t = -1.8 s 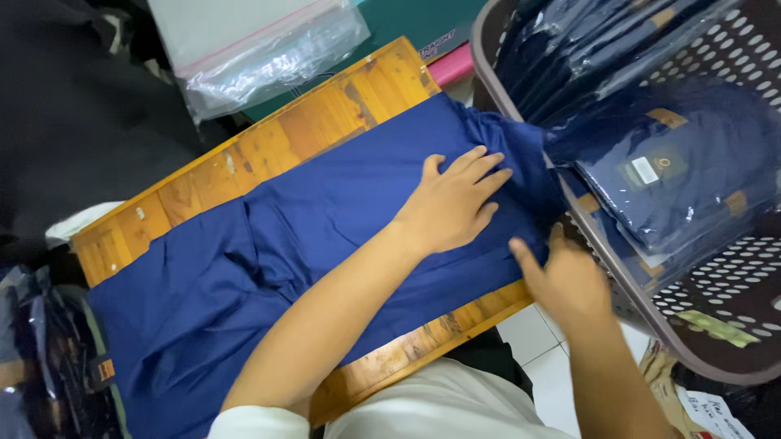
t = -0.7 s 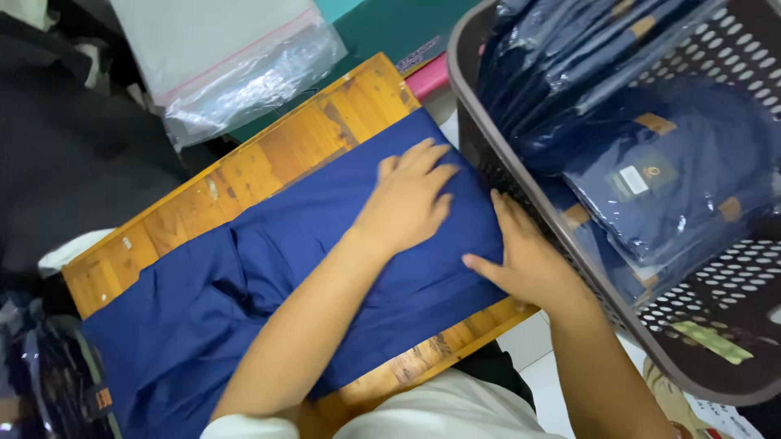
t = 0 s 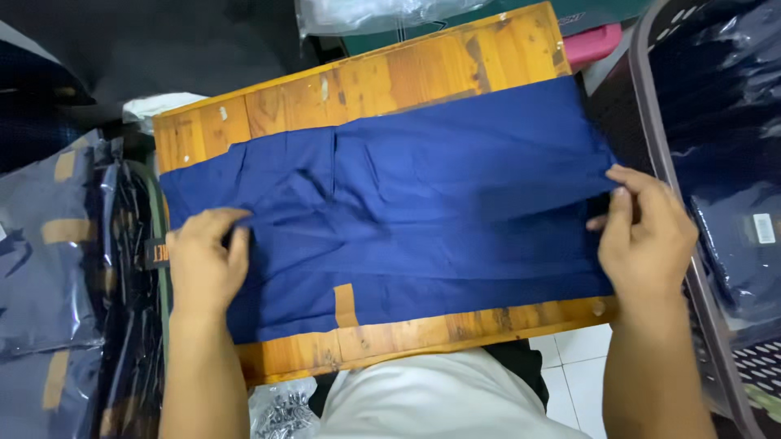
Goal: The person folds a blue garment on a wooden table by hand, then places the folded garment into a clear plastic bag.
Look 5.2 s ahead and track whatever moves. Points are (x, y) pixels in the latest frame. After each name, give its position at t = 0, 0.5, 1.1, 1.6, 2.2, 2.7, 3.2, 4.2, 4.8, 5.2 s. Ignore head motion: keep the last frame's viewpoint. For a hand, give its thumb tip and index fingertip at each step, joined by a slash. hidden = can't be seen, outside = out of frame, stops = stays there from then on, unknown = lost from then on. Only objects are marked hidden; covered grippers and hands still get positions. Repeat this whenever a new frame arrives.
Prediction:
blue trousers: (390, 217) (383, 219) (384, 232) (393, 226) (389, 223) (390, 223) (389, 229) (380, 225) (375, 225) (366, 226)
left hand: (242, 229)/(251, 216) (257, 264)/(227, 221) (274, 335)/(264, 291) (217, 179)/(199, 151) (228, 189)/(211, 184) (224, 219)/(213, 233) (197, 240)/(205, 254) (220, 169)/(219, 164) (196, 200)/(172, 196) (191, 188)/(185, 196)
right hand: (628, 191)/(613, 176) (604, 214)/(595, 183) (610, 277)/(598, 232) (621, 277)/(610, 238) (596, 287)/(590, 236) (599, 280)/(589, 269) (594, 290)/(579, 268) (469, 122)/(491, 121) (438, 116)/(452, 109) (346, 207)/(339, 173)

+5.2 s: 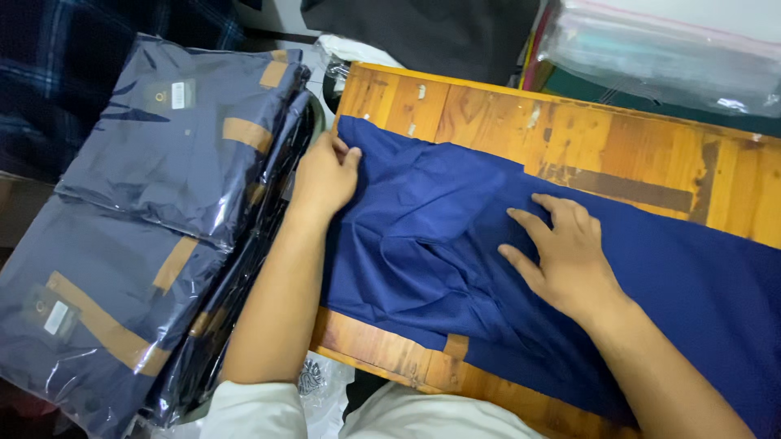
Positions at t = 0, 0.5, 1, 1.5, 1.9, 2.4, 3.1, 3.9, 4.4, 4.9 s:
blue trousers: (512, 274) (508, 273) (501, 266) (509, 266) (516, 264) (522, 263) (499, 258) (506, 268) stops
left hand: (358, 151)/(346, 153) (362, 176)/(340, 166) (349, 193)/(325, 153) (332, 194)/(340, 183) (393, 162)/(387, 140) (347, 255)/(332, 230) (308, 262)/(313, 235) (303, 282)/(309, 240) (315, 300)/(326, 255) (325, 289)/(329, 253)
right hand: (507, 248)/(514, 212) (481, 261)/(495, 211) (477, 280)/(499, 211) (464, 293)/(467, 236) (520, 251)/(528, 200) (465, 278)/(476, 259) (438, 338)/(431, 300) (469, 344)/(458, 294) (459, 347)/(456, 292) (460, 342)/(464, 283)

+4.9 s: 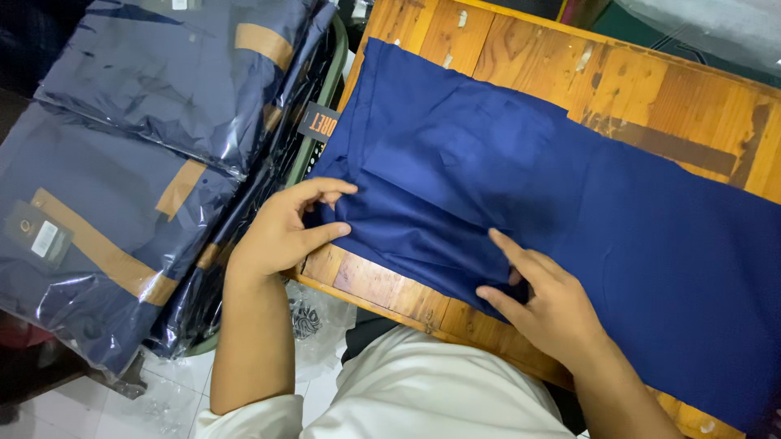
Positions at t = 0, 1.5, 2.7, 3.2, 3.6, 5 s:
left hand: (348, 230)/(355, 191) (338, 208)/(369, 194) (381, 143)/(386, 134) (369, 184)/(369, 182) (374, 192)/(385, 179) (382, 171)/(379, 145)
right hand: (484, 294)/(494, 234) (535, 271)/(519, 245) (558, 183)/(561, 175) (506, 250)/(501, 240) (516, 246)/(503, 236) (528, 219)/(530, 202)

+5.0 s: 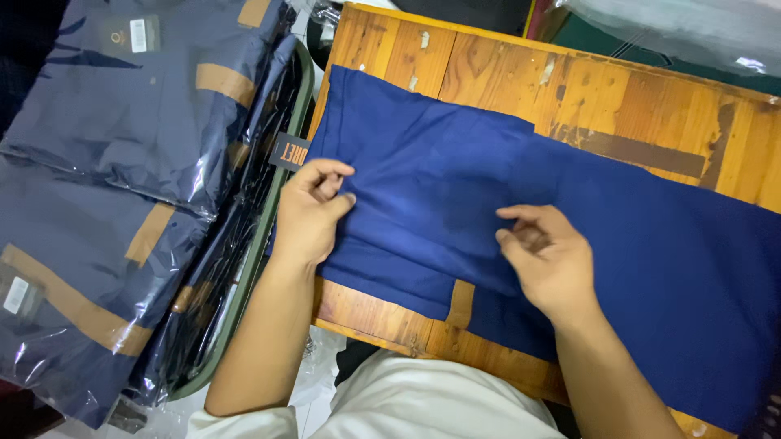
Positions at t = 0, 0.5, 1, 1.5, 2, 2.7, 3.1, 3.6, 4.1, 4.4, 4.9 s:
blue trousers: (519, 238) (520, 237) (522, 238) (525, 237) (522, 226) (556, 253) (524, 235) (527, 242) (551, 236) (537, 231) (577, 247)
left hand: (354, 196)/(348, 171) (361, 173)/(354, 160) (374, 163)/(363, 134) (349, 202)/(348, 158) (375, 210)/(366, 160) (558, 179)/(570, 149) (564, 139)/(545, 136) (539, 158)/(520, 152) (477, 149)/(461, 139) (454, 140)/(448, 119) (501, 149)/(507, 90)
right hand: (504, 234)/(504, 216) (510, 217)/(525, 203) (523, 205)/(536, 179) (556, 280)/(557, 226) (533, 307)/(555, 265) (763, 278)/(780, 251) (727, 194)/(738, 200) (778, 196)/outside (606, 326)/(663, 275) (551, 323)/(621, 270) (632, 321)/(681, 281)

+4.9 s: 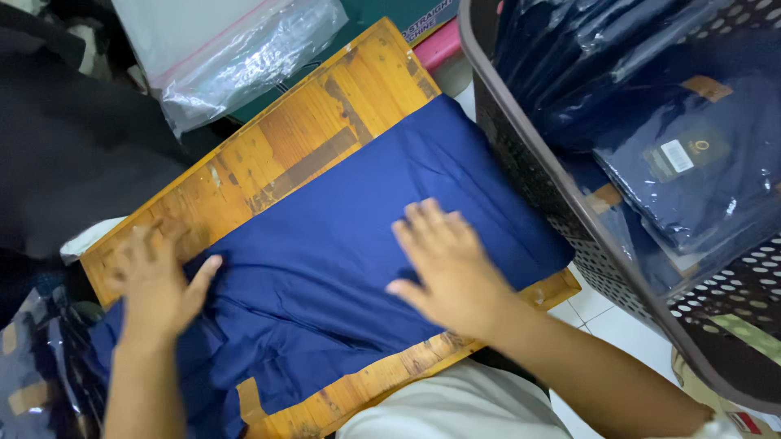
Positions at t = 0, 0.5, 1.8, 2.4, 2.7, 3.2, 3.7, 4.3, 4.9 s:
blue trousers: (323, 268) (302, 289) (390, 248) (359, 255) (355, 256) (372, 266) (377, 254) (300, 314) (278, 318)
left hand: (218, 261)/(183, 226) (351, 335)/(321, 266) (460, 110)/(453, 105) (347, 189)/(337, 193) (405, 157)/(375, 156) (425, 88)/(431, 78) (476, 45)/(465, 24) (312, 158)/(315, 91) (259, 235)/(271, 227)
right hand: (390, 287)/(397, 226) (472, 245)/(479, 184) (575, 269)/(564, 278) (503, 302)/(504, 310) (506, 292)/(506, 299) (528, 283)/(559, 236) (635, 245)/outside (470, 325)/(464, 341) (377, 365)/(335, 373)

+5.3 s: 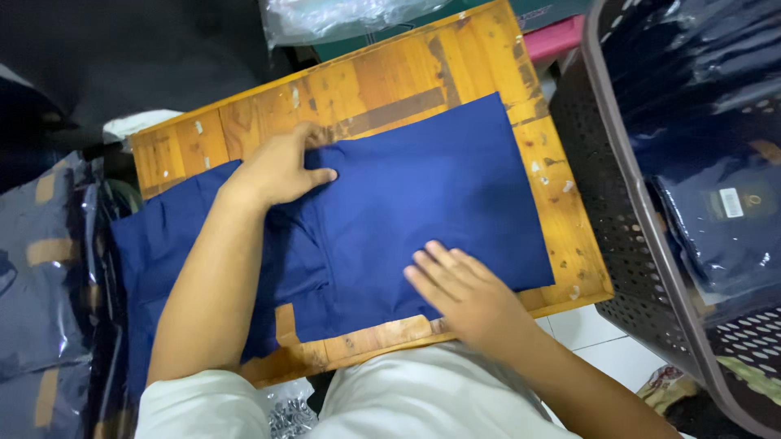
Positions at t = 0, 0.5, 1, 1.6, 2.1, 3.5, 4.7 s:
blue trousers: (336, 238) (331, 240) (325, 245) (323, 253) (318, 258) (324, 246) (325, 243)
left hand: (333, 176)/(325, 141) (321, 159)/(318, 154) (324, 184)/(287, 140) (422, 291)/(431, 260) (417, 272)/(424, 258) (406, 291)/(409, 280) (334, 165)/(313, 139)
right hand: (439, 306)/(411, 272) (458, 282)/(446, 257) (472, 283)/(453, 258) (461, 273)/(445, 247) (456, 294)/(453, 247) (518, 274)/(507, 249) (513, 222)/(507, 202)

